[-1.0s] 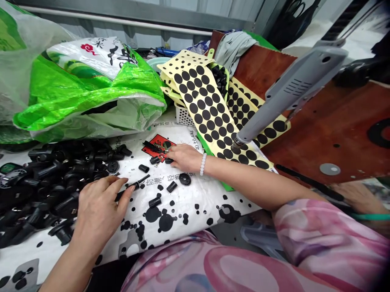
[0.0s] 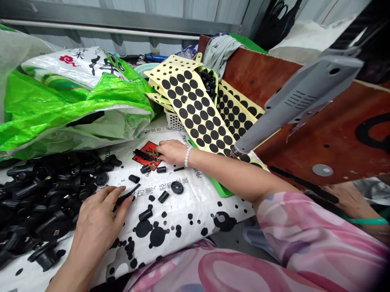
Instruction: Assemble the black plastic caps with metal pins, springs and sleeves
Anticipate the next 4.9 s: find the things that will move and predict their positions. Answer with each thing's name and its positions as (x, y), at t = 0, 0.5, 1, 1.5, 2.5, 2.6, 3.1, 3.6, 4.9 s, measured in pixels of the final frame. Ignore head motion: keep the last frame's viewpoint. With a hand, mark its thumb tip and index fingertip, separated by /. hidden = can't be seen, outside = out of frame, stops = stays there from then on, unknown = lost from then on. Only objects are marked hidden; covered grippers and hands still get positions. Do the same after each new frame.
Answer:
round black plastic cap: (177, 187) (177, 187) (180, 186) (131, 183) (137, 210) (134, 212) (139, 215) (143, 220) (138, 223)
small metal pin: hidden hidden hidden (164, 158) (133, 204) (130, 210) (143, 205) hidden hidden
left hand: (131, 197)/(126, 187) (135, 202)/(131, 192) (182, 191)/(184, 182) (129, 180)/(136, 173) (146, 216)/(129, 190) (144, 215)/(128, 191) (148, 218)/(136, 195) (154, 219)/(144, 197) (155, 226)/(143, 199)
right hand: (160, 156)/(160, 155) (160, 157)/(161, 158) (161, 162)/(160, 162) (170, 152)/(164, 154) (147, 209)/(130, 216) (145, 209)/(131, 214) (146, 209)/(141, 208) (151, 213)/(145, 217) (148, 215)/(145, 223)

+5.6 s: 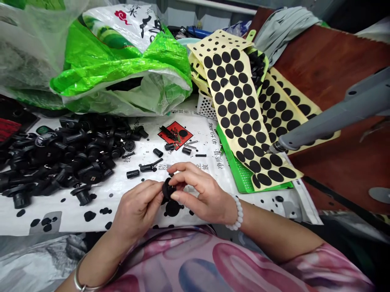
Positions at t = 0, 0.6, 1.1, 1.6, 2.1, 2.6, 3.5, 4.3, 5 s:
round black plastic cap: (169, 189) (170, 196) (203, 169) (199, 156) stops
black plastic sleeve: (133, 174) (133, 174) (133, 174) (133, 174) (133, 174) (134, 174) (140, 184) (149, 199) (148, 206)
thin black spring: (128, 155) (128, 155) (144, 161) (165, 169) (163, 179) (173, 174) (151, 198) (147, 202) hidden
left hand: (161, 192)/(170, 190) (162, 197)/(174, 197) (130, 157)/(130, 154) (163, 174)/(161, 172) (167, 185)/(171, 183) (138, 177)/(137, 169) (137, 180)/(146, 172) (146, 199)/(149, 195) (145, 203)/(148, 199)
right hand: (174, 193)/(170, 188) (175, 197)/(172, 197) (206, 171)/(203, 170) (180, 191)/(181, 177) (174, 186)/(167, 185) (184, 176)/(173, 174) (163, 197)/(155, 197) (159, 199)/(154, 199) (160, 209)/(150, 209)

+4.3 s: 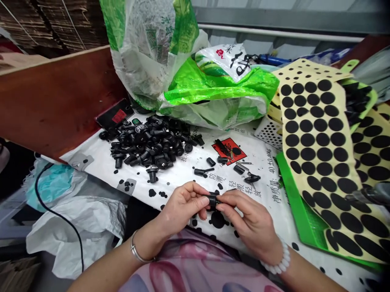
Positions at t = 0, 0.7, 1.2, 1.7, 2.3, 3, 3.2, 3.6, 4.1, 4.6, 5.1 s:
black plastic sleeve: (211, 200) (209, 205) (214, 206) (215, 207) (213, 211) (211, 214) (211, 210) (211, 207) (209, 203) (205, 200) (206, 201)
left hand: (212, 198)/(208, 196) (208, 201)/(204, 199) (209, 210)/(213, 204) (209, 205)/(207, 203) (199, 215)/(209, 210) (199, 217)/(209, 213) (199, 214)/(206, 209) (205, 203)/(203, 205) (202, 208)/(207, 201) (200, 201)/(199, 196) (199, 206)/(202, 200)
right hand: (220, 203)/(216, 202) (221, 213)/(212, 209) (222, 208)/(222, 219) (221, 215)/(217, 216) (218, 209)/(218, 219) (211, 214)/(214, 223) (215, 213)/(216, 221) (216, 212)/(213, 216) (213, 205)/(215, 213) (212, 208)/(212, 214) (212, 203)/(215, 212)

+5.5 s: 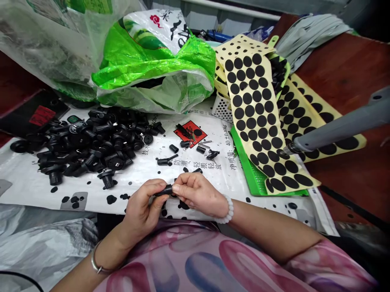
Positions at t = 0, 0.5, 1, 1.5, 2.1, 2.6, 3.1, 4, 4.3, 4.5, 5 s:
black plastic sleeve: (166, 190) (154, 178) (158, 177) (163, 178) (165, 186) (166, 185) (169, 188) (158, 179) (151, 166) (152, 163) hidden
black plastic sleeve: (163, 161) (163, 161) (163, 161) (163, 161) (163, 161) (163, 161) (163, 161) (163, 161) (163, 161) (163, 161) (184, 152)
left hand: (162, 196)/(165, 188) (149, 180)/(153, 174) (154, 185)/(149, 170) (157, 178)/(155, 175) (154, 190)/(163, 186) (157, 188)/(157, 186) (159, 192)/(164, 188) (151, 178)/(151, 177) (144, 169)/(145, 163) (153, 167)/(150, 156) (184, 155)/(182, 151)
right hand: (169, 187)/(176, 193) (168, 173)/(167, 179) (160, 184)/(159, 177) (170, 180)/(162, 175) (166, 183)/(167, 192) (170, 190)/(163, 182) (172, 186)/(164, 186) (166, 168)/(166, 165) (175, 158)/(171, 162) (176, 156)/(172, 156) (183, 161)/(181, 146)

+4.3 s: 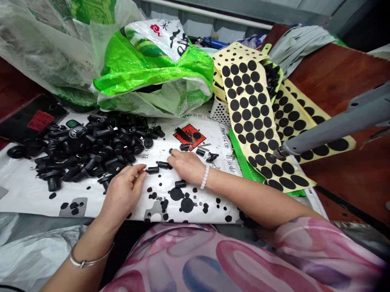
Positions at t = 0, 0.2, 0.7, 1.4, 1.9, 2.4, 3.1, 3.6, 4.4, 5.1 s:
black plastic sleeve: (163, 165) (163, 165) (186, 156) (206, 156) (198, 164) (194, 169) (194, 171) (191, 173) (179, 164) (179, 165)
left hand: (145, 172)/(145, 167) (154, 171)/(151, 160) (185, 159)/(183, 154) (191, 158)/(193, 154) (189, 167)/(191, 164) (183, 170)/(185, 170) (184, 173)/(187, 175) (188, 179)/(190, 183) (174, 167)/(174, 163) (169, 167)/(169, 162)
right hand: (176, 161)/(171, 165) (176, 160)/(173, 159) (184, 164)/(182, 149) (204, 163)/(199, 148) (202, 167)/(196, 159) (196, 171)/(190, 168) (198, 174)/(192, 169) (195, 173)/(190, 171) (221, 147)/(218, 140) (222, 153)/(218, 154)

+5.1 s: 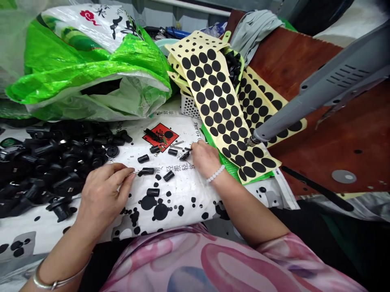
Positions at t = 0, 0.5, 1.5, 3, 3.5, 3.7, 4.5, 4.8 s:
black plastic sleeve: (153, 192) (148, 194) (135, 198) (148, 198) (149, 200) (151, 201) (158, 179) (155, 183)
thin black spring: (188, 149) (144, 189) hidden hidden hidden hidden hidden hidden
left hand: (133, 176)/(134, 170) (135, 199)/(134, 192) (128, 203)/(126, 200) (138, 205)/(138, 197) (136, 201)/(140, 212) (139, 203)/(141, 212) (89, 187)/(85, 179) (92, 191)/(94, 182)
right hand: (195, 149)/(192, 152) (150, 190)/(149, 190) (135, 199)/(137, 190) (148, 204)/(144, 197) (149, 204)/(144, 198) (152, 204)/(147, 201) (158, 184)/(157, 173) (161, 181)/(157, 172)

